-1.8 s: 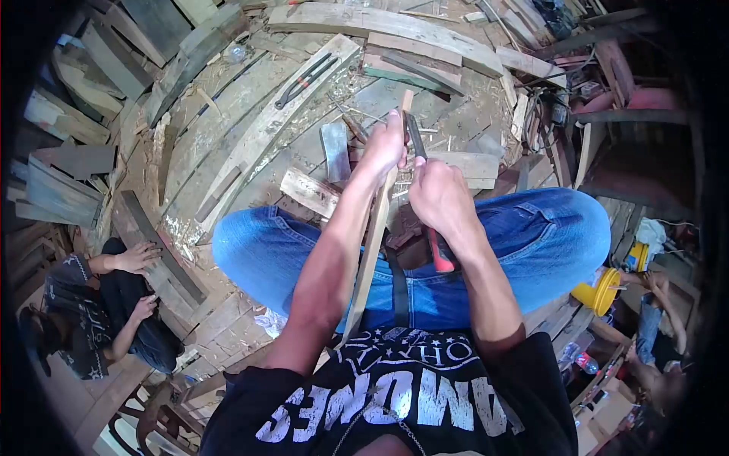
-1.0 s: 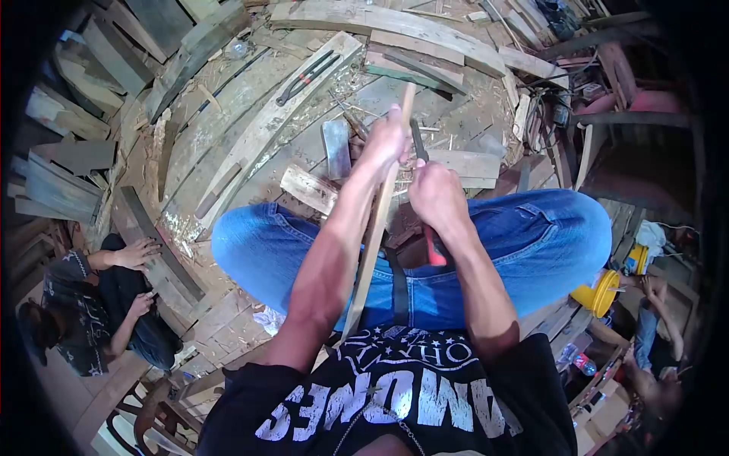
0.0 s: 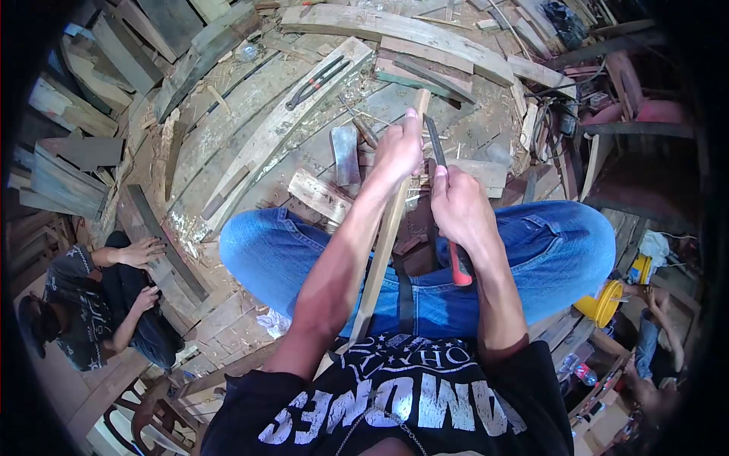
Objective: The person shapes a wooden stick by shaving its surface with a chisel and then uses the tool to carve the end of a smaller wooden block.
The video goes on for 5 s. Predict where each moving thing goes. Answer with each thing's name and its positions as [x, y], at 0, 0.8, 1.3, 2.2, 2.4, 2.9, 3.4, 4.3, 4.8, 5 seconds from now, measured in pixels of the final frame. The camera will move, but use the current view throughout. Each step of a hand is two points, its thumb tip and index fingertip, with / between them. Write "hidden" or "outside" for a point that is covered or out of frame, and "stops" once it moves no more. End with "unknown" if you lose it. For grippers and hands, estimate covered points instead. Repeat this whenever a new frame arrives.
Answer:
long wooden stick: [393, 217] [395, 207] [401, 203] [385, 222] stops
red-handled metal chisel: [441, 164] [443, 166] [454, 168] [419, 160] [410, 160] [412, 161] [413, 159] [421, 162] [413, 163] [413, 163]
left hand: [410, 110]/[420, 149] [407, 100]/[425, 140] [418, 96]/[429, 140] [396, 117]/[412, 148] [394, 117]/[409, 148] [391, 120]/[405, 152] [393, 118]/[407, 153] [398, 120]/[412, 153] [393, 119]/[405, 150] [393, 121]/[403, 149]
right hand: [440, 172]/[442, 188] [446, 174]/[445, 190] [456, 176]/[458, 196] [415, 165]/[419, 184] [406, 167]/[410, 187] [408, 167]/[411, 191] [411, 160]/[414, 187] [416, 167]/[421, 194] [407, 181]/[411, 187] [403, 180]/[409, 185]

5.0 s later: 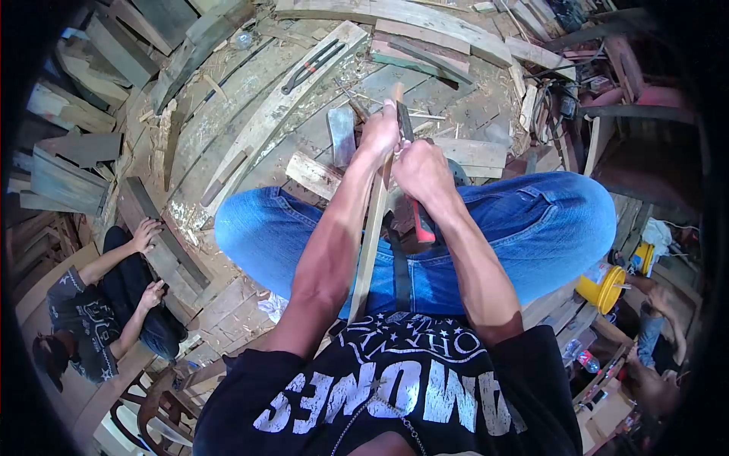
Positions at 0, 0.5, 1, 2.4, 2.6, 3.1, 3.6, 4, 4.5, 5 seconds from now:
long wooden stick: [377, 201] [377, 201] [386, 198] [392, 208] [391, 198] [383, 185] [383, 189] [379, 189] [379, 191] [379, 197]
red-handled metal chisel: [408, 138] [408, 138] [438, 138] [428, 130] [438, 130] [424, 141] [417, 137] [411, 134] stops
left hand: [387, 99]/[399, 126] [388, 97]/[405, 130] [403, 99]/[417, 123] [416, 112]/[423, 132] [407, 104]/[422, 131] [393, 86]/[408, 116] [395, 89]/[411, 119] [390, 89]/[407, 116] [385, 92]/[406, 116] [390, 93]/[406, 125]
right hand: [398, 155]/[405, 161] [395, 150]/[403, 158] [424, 134]/[422, 137] [416, 120]/[418, 110] [433, 121]/[439, 97] [426, 151]/[426, 120] [417, 157]/[421, 125] [406, 153]/[413, 121] [405, 151]/[412, 120] [404, 160]/[410, 129]

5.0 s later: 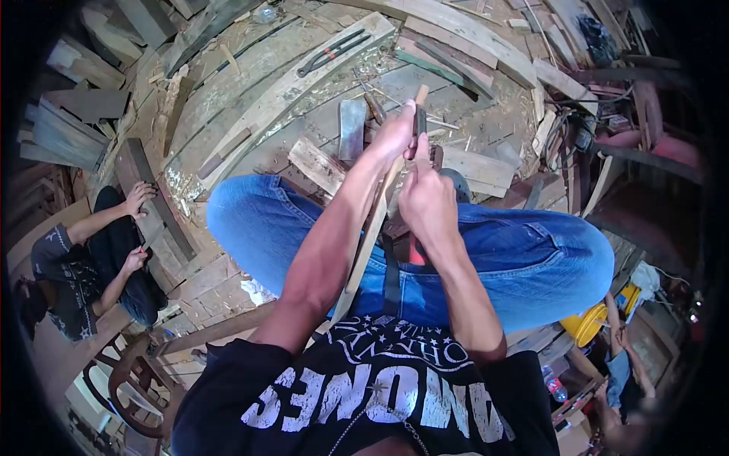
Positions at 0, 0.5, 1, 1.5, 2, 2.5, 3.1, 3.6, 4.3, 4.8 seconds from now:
long wooden stick: [380, 202] [383, 202] [383, 205] [385, 205] [387, 204] [384, 206] [386, 205] [376, 186] [388, 189] [376, 195]
red-handled metal chisel: [420, 146] [424, 147] [422, 149] [427, 144] [430, 147] [431, 146] [453, 159] [443, 156] [437, 154] [431, 150]
left hand: [410, 98]/[420, 134] [411, 102]/[423, 136] [414, 104]/[424, 139] [413, 103]/[427, 135] [416, 104]/[429, 135] [411, 104]/[429, 132] [418, 108]/[427, 138] [398, 68]/[428, 113] [410, 65]/[430, 117] [407, 73]/[417, 105]
right hand: [413, 171]/[425, 139] [421, 172]/[432, 142] [415, 166]/[426, 139] [419, 164]/[434, 138] [423, 161]/[437, 135] [425, 162]/[435, 136] [446, 163]/[463, 132] [428, 158]/[429, 127] [432, 167]/[415, 179] [433, 156]/[421, 176]

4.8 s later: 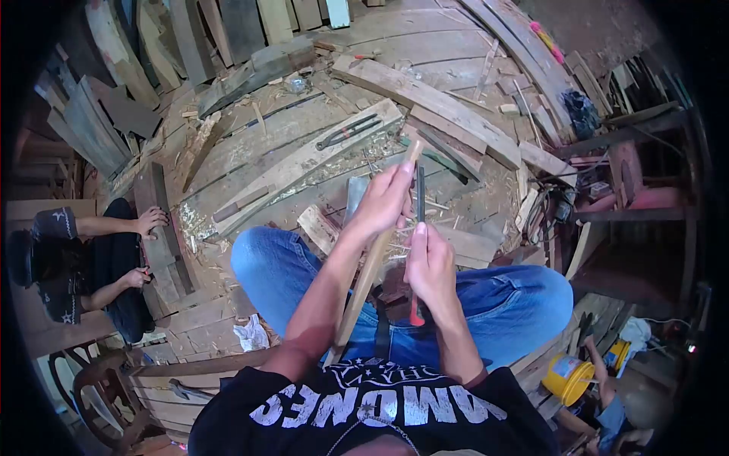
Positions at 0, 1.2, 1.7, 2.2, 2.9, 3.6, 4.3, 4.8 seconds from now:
long wooden stick: [377, 252] [365, 267] [368, 269] [368, 270] stops
red-handled metal chisel: [420, 221] [401, 212] [402, 219] [402, 220] [408, 218] [412, 222] [409, 217] [417, 219]
left hand: [408, 163]/[413, 187] [395, 176]/[400, 205] [399, 174]/[404, 204] [395, 180]/[404, 207] [401, 182]/[406, 211] [401, 184]/[410, 209] [404, 185]/[402, 211] [402, 181]/[408, 209]
right hand: [421, 225]/[412, 241] [396, 218]/[396, 235] [396, 220]/[396, 236] [397, 221]/[398, 239] [401, 218]/[402, 234] [410, 228]/[412, 245] [404, 220]/[406, 239] [415, 222]/[412, 241]

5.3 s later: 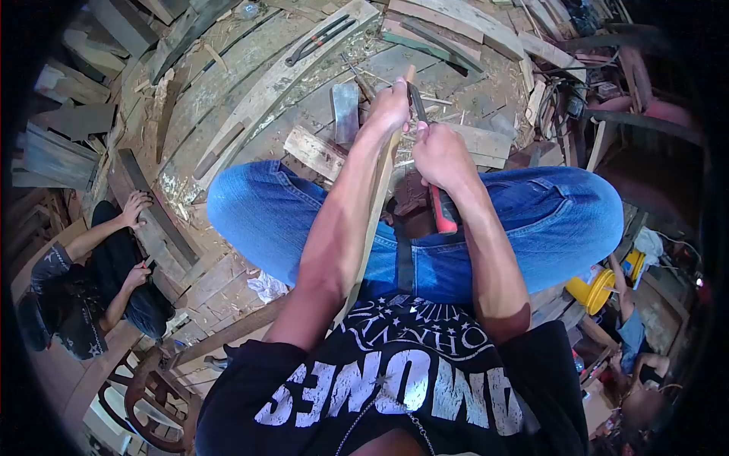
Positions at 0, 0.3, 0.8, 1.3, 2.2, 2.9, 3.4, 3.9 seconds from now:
red-handled metal chisel: [421, 120] [432, 106] [425, 113] [432, 125] [430, 118] [422, 127] [447, 105] [437, 118]
left hand: [399, 75]/[411, 107] [412, 83]/[418, 110] [407, 78]/[419, 110] [413, 82]/[423, 106] [404, 82]/[421, 96] [403, 85]/[415, 109] [407, 79]/[427, 107] [419, 76]/[428, 102]
right hand: [420, 123]/[426, 151] [426, 103]/[425, 125] [425, 116]/[426, 142] [430, 130]/[435, 152] [428, 125]/[431, 145] [417, 133]/[420, 159] [442, 110]/[437, 130] [438, 123]/[440, 144]

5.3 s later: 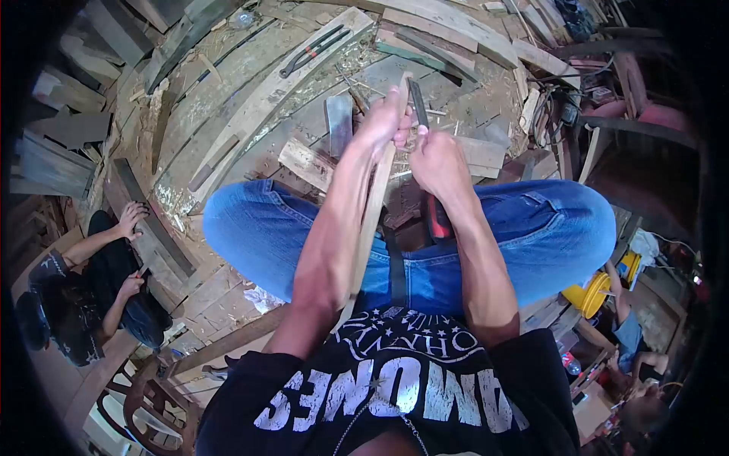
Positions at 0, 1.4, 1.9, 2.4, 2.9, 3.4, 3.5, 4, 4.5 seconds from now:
long wooden stick: [377, 196] [382, 194] [378, 197] [387, 198] [385, 180] [392, 180] [393, 182] [397, 180] [410, 178]
red-handled metal chisel: [423, 124] [425, 140] [419, 123] [485, 83] [441, 155] [444, 151] [443, 150] [445, 163] [456, 164]
left hand: [398, 88]/[412, 113] [400, 82]/[410, 114] [394, 87]/[410, 120] [405, 97]/[418, 130] [395, 71]/[413, 120] [390, 63]/[423, 126] [395, 67]/[426, 131] [399, 76]/[425, 144] [414, 78]/[438, 152]
right hand: [420, 129]/[424, 151] [424, 148]/[428, 166] [416, 126]/[417, 155] [484, 78]/[468, 106] [440, 162]/[437, 188] [445, 159]/[429, 176] [445, 154]/[415, 157] [443, 170]/[422, 196] [456, 171]/[442, 203]

